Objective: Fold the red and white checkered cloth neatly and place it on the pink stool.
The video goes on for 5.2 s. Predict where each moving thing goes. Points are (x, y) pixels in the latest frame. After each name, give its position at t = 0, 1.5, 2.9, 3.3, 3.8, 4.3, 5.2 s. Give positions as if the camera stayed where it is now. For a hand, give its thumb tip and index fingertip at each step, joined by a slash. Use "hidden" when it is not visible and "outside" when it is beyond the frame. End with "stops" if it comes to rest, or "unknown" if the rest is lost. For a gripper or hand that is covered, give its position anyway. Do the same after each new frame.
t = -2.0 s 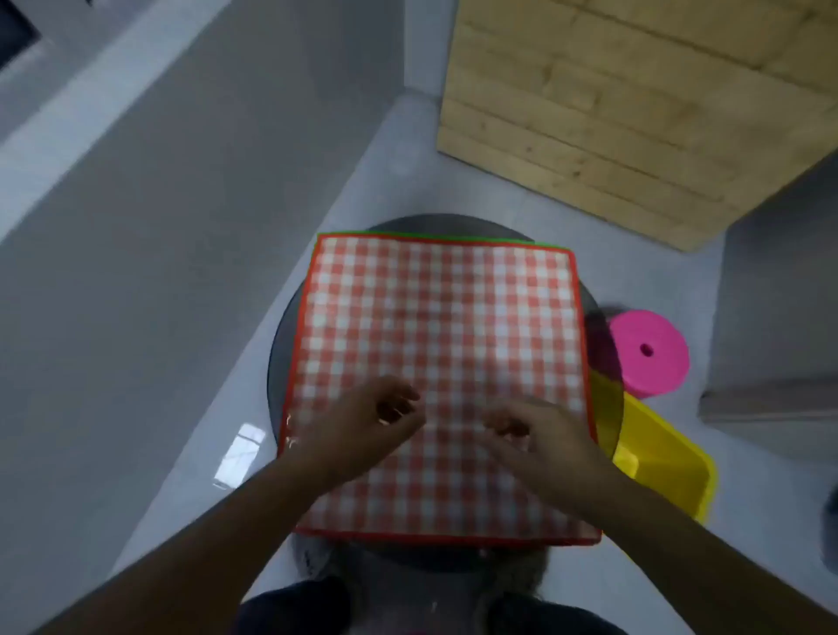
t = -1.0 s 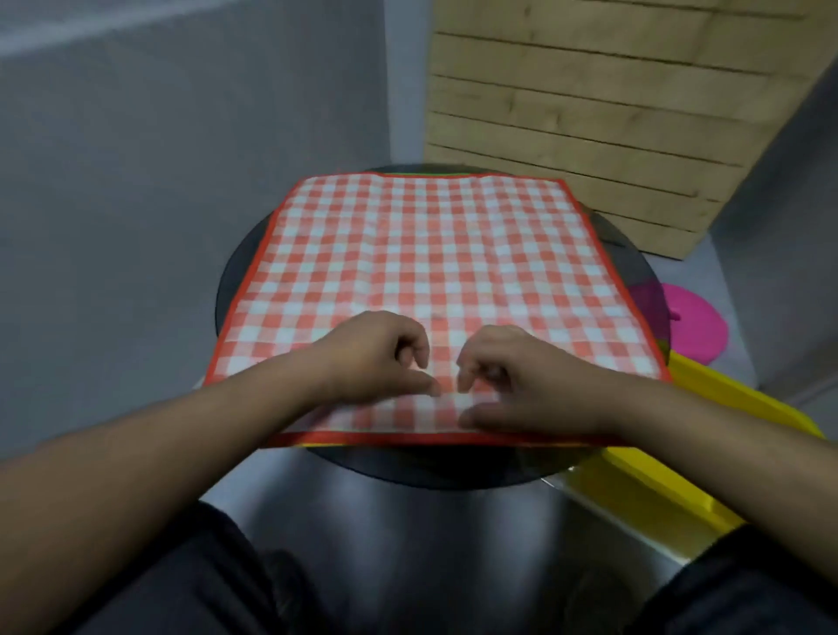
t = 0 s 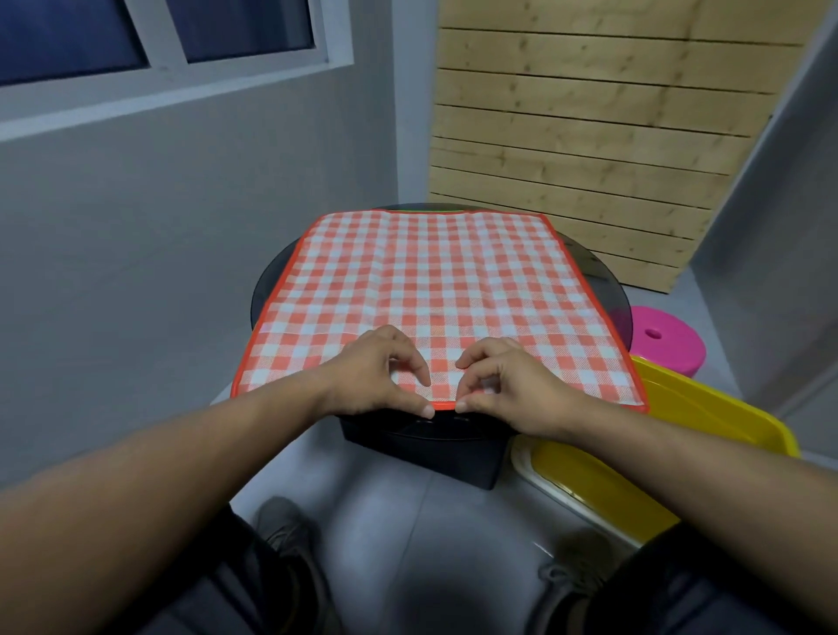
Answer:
red and white checkered cloth: (436, 296) (456, 276) (454, 270) (446, 267) (446, 266) (435, 266) (432, 267)
left hand: (436, 415)/(431, 385) (428, 204)/(424, 208) (339, 217)/(330, 199) (302, 266)/(295, 274) (300, 279)/(280, 278) (415, 270)/(415, 253) (424, 273)/(418, 260)
right hand: (452, 408)/(457, 404) (497, 211)/(501, 212) (399, 261)/(402, 270) (384, 262)/(391, 281) (392, 289)/(397, 271) (429, 270)/(434, 256) (439, 284)/(447, 279)

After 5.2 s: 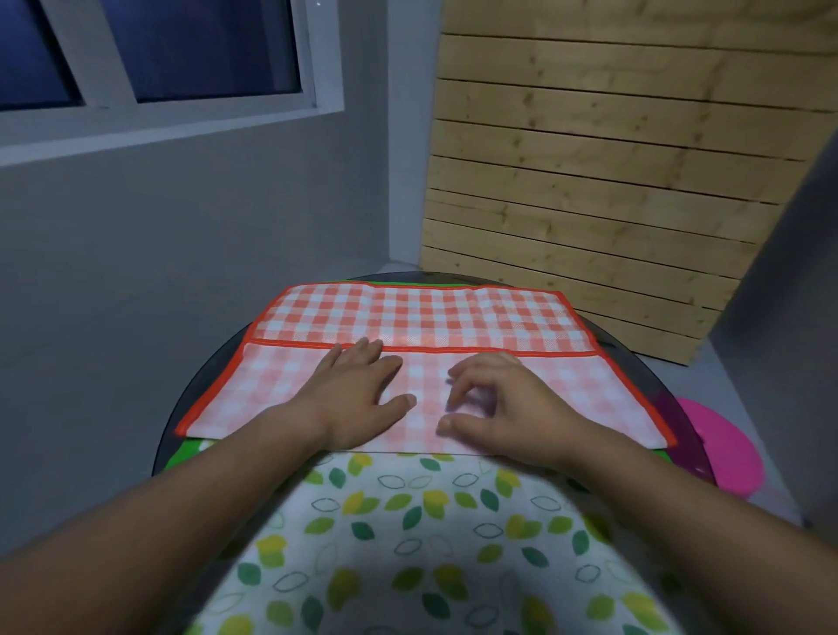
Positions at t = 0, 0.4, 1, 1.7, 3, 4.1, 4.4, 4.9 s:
red and white checkered cloth: (426, 356) (427, 359) (425, 398) (424, 398) (442, 452) (434, 452) (429, 450) (416, 456)
left hand: (416, 391)/(408, 363) (416, 454)/(415, 445) (429, 418)/(421, 391) (429, 429)/(417, 374) (427, 527)/(444, 457) (415, 531)/(424, 469) (409, 434)/(412, 386) (331, 393)/(294, 353)
right hand: (438, 422)/(448, 408) (464, 449)/(463, 454) (479, 380)/(478, 381) (457, 304)/(465, 306) (500, 524)/(508, 522) (430, 445)/(434, 391) stops

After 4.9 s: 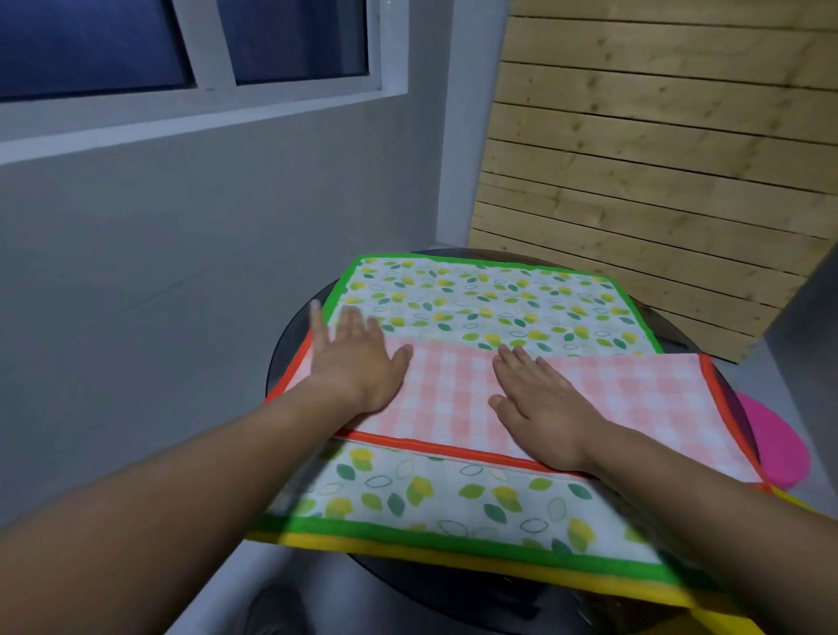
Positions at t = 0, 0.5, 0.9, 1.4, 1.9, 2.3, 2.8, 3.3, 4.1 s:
red and white checkered cloth: (478, 403) (495, 403) (498, 401) (489, 416) (482, 400) (490, 422) (489, 418) (494, 407) (490, 338)
left hand: (408, 344)/(373, 310) (465, 384)/(462, 339) (471, 379)/(459, 357) (457, 357)/(441, 359) (435, 383)/(408, 377) (466, 469)/(467, 461) outside/(493, 564) (500, 590)/(489, 575) (472, 268)/(451, 260)
right hand: (493, 392)/(494, 351) (561, 384)/(569, 347) (605, 380)/(615, 353) (579, 377)/(568, 359) (525, 431)/(526, 431) (530, 528)/(534, 484) (531, 633)/(533, 593) (526, 617)/(529, 570) (530, 354)/(528, 345)

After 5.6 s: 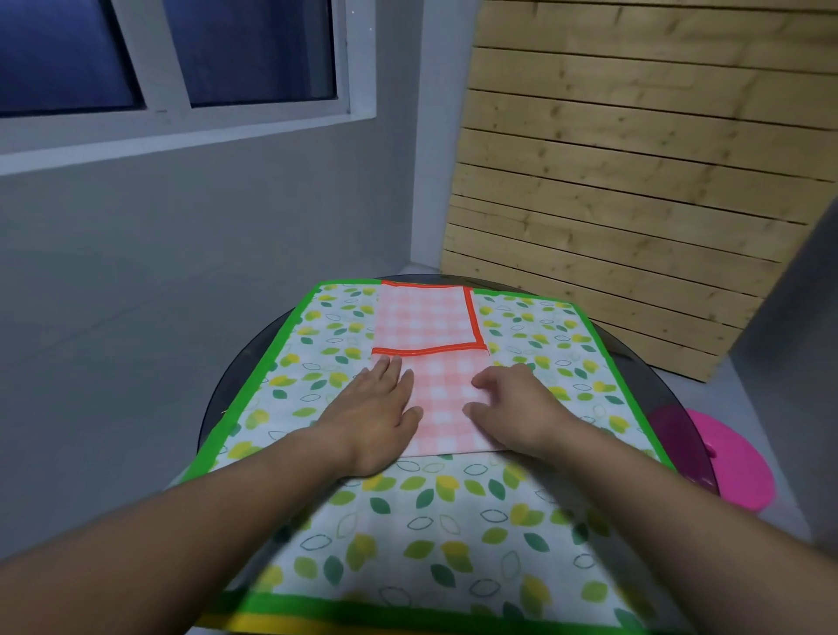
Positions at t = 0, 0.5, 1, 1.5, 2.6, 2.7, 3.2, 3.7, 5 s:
red and white checkered cloth: (432, 367) (429, 363) (430, 365) (430, 366) (449, 394) (451, 387) (443, 408) stops
left hand: (418, 404)/(409, 363) (419, 405)/(411, 364) (432, 417)/(424, 405) (427, 458)/(422, 439) (423, 326)/(397, 293) (417, 349)/(375, 320) (397, 411)/(368, 417) (399, 417)/(381, 397) (426, 420)/(415, 371)
right hand: (462, 400)/(473, 372) (445, 431)/(445, 385) (465, 433)/(466, 400) (461, 447)/(459, 444) (495, 423)/(480, 406) (494, 421)/(487, 396) (495, 418)/(498, 397) (493, 424)/(493, 401) (485, 415)/(501, 383)

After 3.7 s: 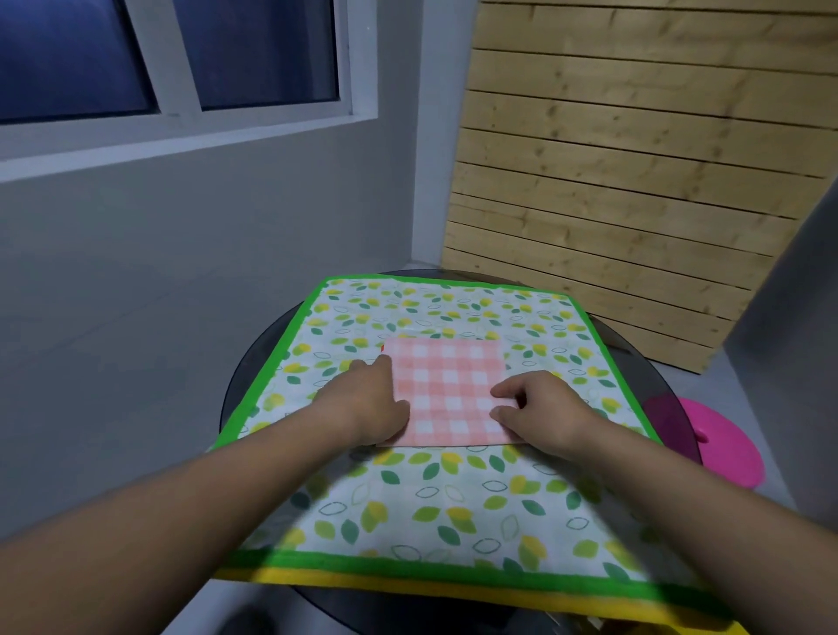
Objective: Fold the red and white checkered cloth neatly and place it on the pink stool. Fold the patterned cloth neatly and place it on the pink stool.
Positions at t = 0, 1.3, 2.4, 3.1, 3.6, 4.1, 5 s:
red and white checkered cloth: (445, 390) (449, 393) (482, 375) (711, 379) (721, 415) (683, 440) (712, 449)
left hand: (405, 398)/(388, 381) (431, 402)/(420, 358) (443, 378)/(424, 358) (724, 360)/(682, 338) (732, 394)/(701, 383) (708, 428)/(667, 414) (772, 402)/(725, 394)
right hand: (493, 404)/(493, 385) (486, 397)/(501, 369) (542, 356)/(560, 342) outside (810, 422)/(825, 429) (764, 446)/(771, 454) (781, 422)/(791, 426)

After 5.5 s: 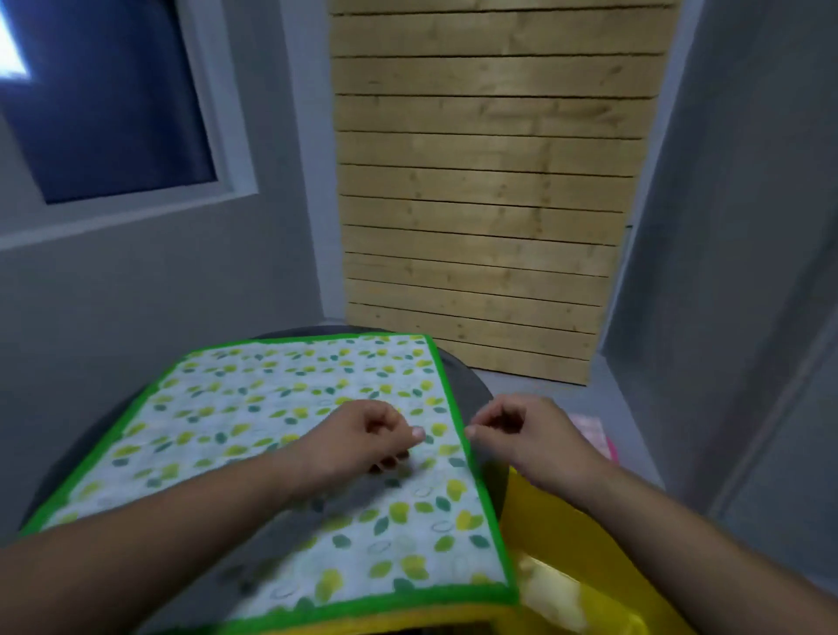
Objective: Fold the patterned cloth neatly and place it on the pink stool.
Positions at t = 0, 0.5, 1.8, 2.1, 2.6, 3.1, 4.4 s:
lemon-patterned cloth with green trim: (295, 439) (295, 439) (337, 432) (339, 425) (339, 402) (361, 411) (354, 413)
left hand: (431, 429)/(409, 448) (267, 616)/(271, 578) (250, 625)/(262, 582) (237, 606)/(247, 573) (238, 486)/(234, 492) (279, 349)/(279, 351) (282, 383)/(284, 391)
right hand: (465, 433)/(473, 435) outside/(288, 590) (278, 599)/(283, 602) (279, 565)/(284, 570) (279, 506)/(295, 491) (355, 353)/(360, 358) (353, 376)/(360, 378)

